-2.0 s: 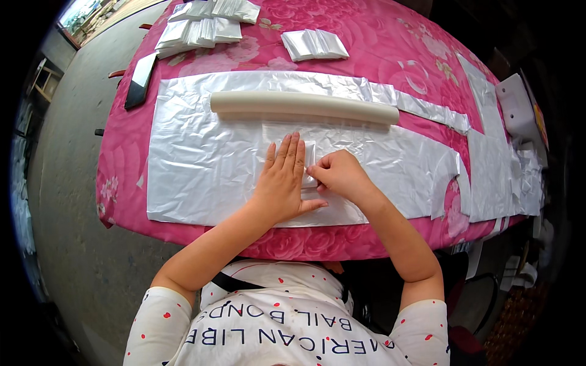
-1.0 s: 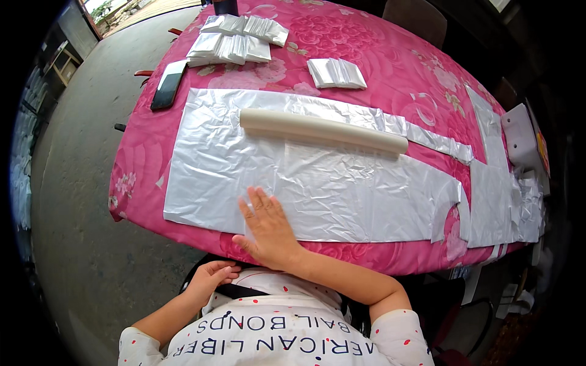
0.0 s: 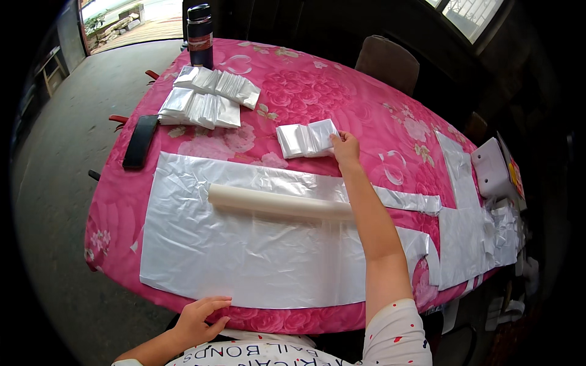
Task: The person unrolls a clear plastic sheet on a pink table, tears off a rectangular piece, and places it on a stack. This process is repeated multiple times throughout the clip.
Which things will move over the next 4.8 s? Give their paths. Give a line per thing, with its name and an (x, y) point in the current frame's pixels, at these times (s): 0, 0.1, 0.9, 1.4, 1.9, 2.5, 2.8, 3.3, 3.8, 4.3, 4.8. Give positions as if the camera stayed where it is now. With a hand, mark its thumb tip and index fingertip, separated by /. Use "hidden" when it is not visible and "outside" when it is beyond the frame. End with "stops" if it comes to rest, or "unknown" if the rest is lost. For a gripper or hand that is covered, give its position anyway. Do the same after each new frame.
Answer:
white plastic tube: (291, 206) (291, 206) (301, 257) (317, 258) (324, 260) (327, 262) (331, 265) (329, 264) (329, 264) (329, 265) (337, 266)
clear plastic bag: (270, 236) (270, 236) (270, 236) (292, 230) (300, 237) (291, 231) (298, 241) (316, 263) (293, 246) (268, 234) (278, 240)
left hand: (228, 319)/(229, 304) (224, 318)/(224, 302) (304, 296)/(311, 263) (322, 295)/(321, 250) (329, 298)/(331, 256) (335, 298)/(337, 259) (342, 297)/(342, 262) (328, 285)/(331, 281) (291, 270)/(292, 268) (167, 235)/(167, 229) (314, 265)/(323, 240)
right hand: (328, 134)/(332, 132) (324, 141)/(335, 137) (320, 301)/(319, 277) (438, 254)/(443, 244) (356, 266)/(364, 243) (431, 250)/(434, 250) (387, 270)/(395, 272) (339, 287)/(345, 271) (453, 241)/(457, 238) (318, 330)/(326, 323) (325, 332)/(332, 327)

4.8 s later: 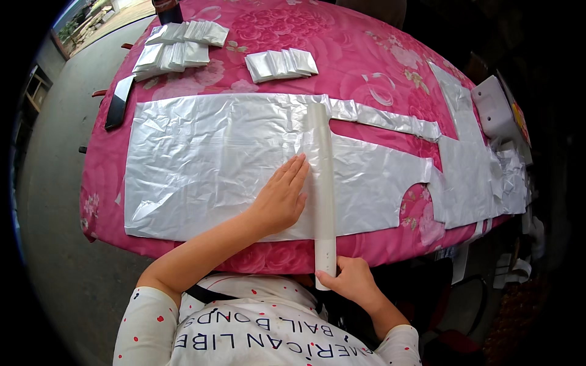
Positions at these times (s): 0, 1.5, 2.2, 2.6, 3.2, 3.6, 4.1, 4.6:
white plastic tube: (323, 192) (318, 186) (318, 186) (318, 192) (183, 183) (156, 186) (154, 185) (215, 189)
clear plastic bag: (256, 167) (249, 146) (242, 158) (249, 159) (173, 168) (159, 173) (160, 158) (221, 160)
left hand: (299, 193)/(306, 163) (310, 196)/(308, 165) (284, 107)/(296, 108) (280, 101)/(290, 110) (129, 191)/(142, 184) (150, 253)/(138, 235) (146, 282)/(180, 255) (190, 253)/(207, 244)
right hand: (317, 274)/(327, 269) (190, 135)/(189, 117) (297, 202)/(295, 171) (331, 205)/(328, 172) (182, 230)/(162, 200) (143, 196)/(132, 175) (136, 149)/(146, 139) (191, 179)/(205, 164)

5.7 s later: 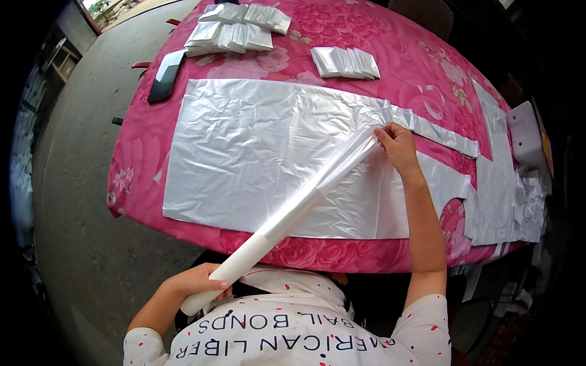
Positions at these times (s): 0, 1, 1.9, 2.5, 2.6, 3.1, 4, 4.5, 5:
white plastic tube: (266, 238) (320, 198) (334, 218) (330, 117) stops
clear plastic bag: (328, 178) (317, 167) (306, 179) (302, 193) (303, 195) (306, 203) (314, 174) (315, 182) (307, 189)
left hand: (228, 287)/(236, 280) (293, 266)/(311, 226) (292, 262)/(315, 242) (282, 265)/(303, 253) (280, 265)/(301, 255) (285, 236)/(301, 208) (305, 218)/(307, 179) (294, 208)/(309, 190) (289, 211)/(291, 186)
right hand: (375, 130)/(377, 138) (355, 102)/(357, 102) (342, 226)/(336, 201) (324, 177)/(308, 156) (322, 213)/(301, 195) (320, 220)/(312, 206) (320, 193)/(328, 173) (329, 193)/(316, 179) (318, 193)/(317, 193)

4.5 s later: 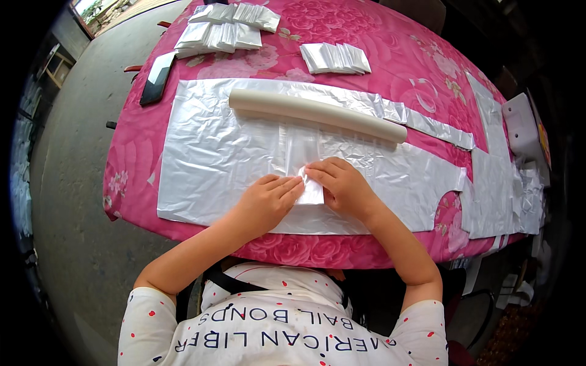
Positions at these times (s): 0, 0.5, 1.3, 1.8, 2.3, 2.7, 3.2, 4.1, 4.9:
clear plastic bag: (307, 178) (300, 186) (301, 175) (297, 177) (272, 198) (240, 258) (358, 66) hidden hidden
stack of folded plastic bags: (335, 59) (335, 59) (335, 59) (335, 59) (335, 59) (335, 59) (335, 59) (318, 62) (316, 156)
left hand: (287, 205)/(301, 187) (282, 208)/(283, 183) (315, 205)/(298, 155) (319, 213)/(296, 155) (229, 261)/(242, 257) (229, 264)/(231, 258) (250, 250)/(250, 228) (328, 57)/(314, 62) (328, 182)/(302, 126)
right hand: (322, 189)/(308, 176) (310, 190)/(309, 189) (305, 175)/(313, 189) (324, 197)/(332, 188) (241, 209)/(249, 174) (233, 254)/(223, 240) (367, 72)/(365, 71) (327, 64)/(327, 54) (314, 181)/(326, 135)

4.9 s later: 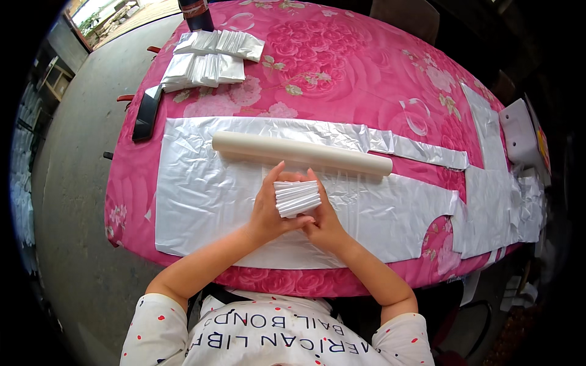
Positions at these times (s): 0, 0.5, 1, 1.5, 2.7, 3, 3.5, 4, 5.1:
white plastic tube: (304, 152) (304, 152) (304, 152) (304, 152) (304, 152) (304, 152) (306, 176) (311, 185) (311, 185)
stack of folded plastic bags: (297, 198) (294, 198) (248, 62) (241, 73) (238, 68) stops
left hand: (311, 219)/(283, 167) (287, 211)/(284, 187) (255, 74)/(243, 74) (242, 61)/(224, 53) (185, 92)/(197, 93) (185, 154)/(190, 136) (288, 241)/(279, 202) (198, 119)/(193, 93) (231, 36)/(231, 41)
right hand: (298, 218)/(309, 172) (295, 210)/(296, 186) (257, 110)/(261, 64) (243, 97)/(253, 64) (254, 95)/(271, 63) (298, 138)/(304, 113) (351, 216)/(359, 191) (321, 100)/(322, 95) (260, 55)/(263, 55)

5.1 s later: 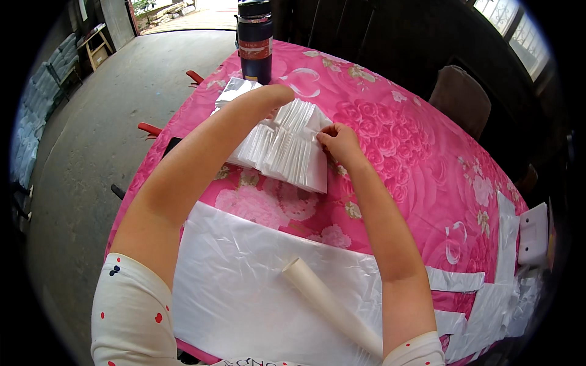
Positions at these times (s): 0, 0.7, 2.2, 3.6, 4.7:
white plastic tube: (344, 318) (344, 318) (327, 335) (354, 347) (367, 336)
clear plastic bag: (295, 307) (295, 307) (295, 307) (349, 332) (328, 327)
left hand: (293, 101)/(290, 105) (287, 96)/(279, 96) (321, 362)/(334, 335) outside/(364, 348) (326, 345)/(343, 330)
right hand: (319, 136)/(322, 134) (303, 124)/(304, 124) (332, 362)/(341, 344) outside outside

